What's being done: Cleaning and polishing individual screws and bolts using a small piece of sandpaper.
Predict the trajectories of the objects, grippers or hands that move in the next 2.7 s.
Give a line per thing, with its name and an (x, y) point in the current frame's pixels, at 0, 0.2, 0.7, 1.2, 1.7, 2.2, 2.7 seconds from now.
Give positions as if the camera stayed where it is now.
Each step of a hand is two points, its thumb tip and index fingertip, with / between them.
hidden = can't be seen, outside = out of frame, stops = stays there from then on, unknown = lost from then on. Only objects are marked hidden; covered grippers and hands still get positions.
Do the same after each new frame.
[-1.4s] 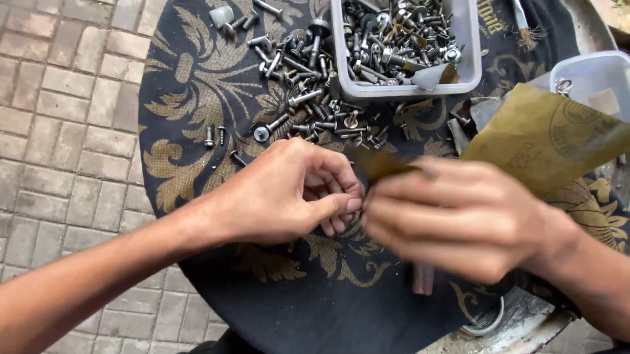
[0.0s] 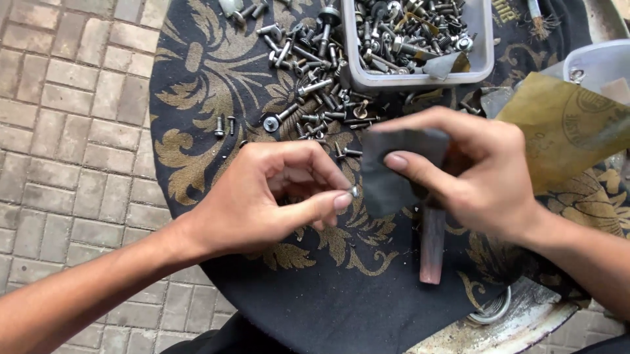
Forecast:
small gray sandpaper piece: (399, 171) (383, 172) (369, 196) (362, 195) (358, 199) stops
small metal screw: (353, 192) (347, 180) (347, 169) (351, 183) (366, 173) (363, 178) (367, 183)
left hand: (350, 202)/(345, 199) (343, 194)/(340, 182) (342, 179)/(339, 167) (349, 190)/(342, 180) (340, 182)/(347, 179) (334, 205)/(334, 203) (335, 214)/(331, 212)
right hand: (391, 160)/(383, 128) (380, 179)/(367, 138) (373, 179)/(370, 156) (358, 207)/(357, 173) (369, 177)/(365, 165) (363, 185)/(364, 171) (368, 184)/(373, 174)

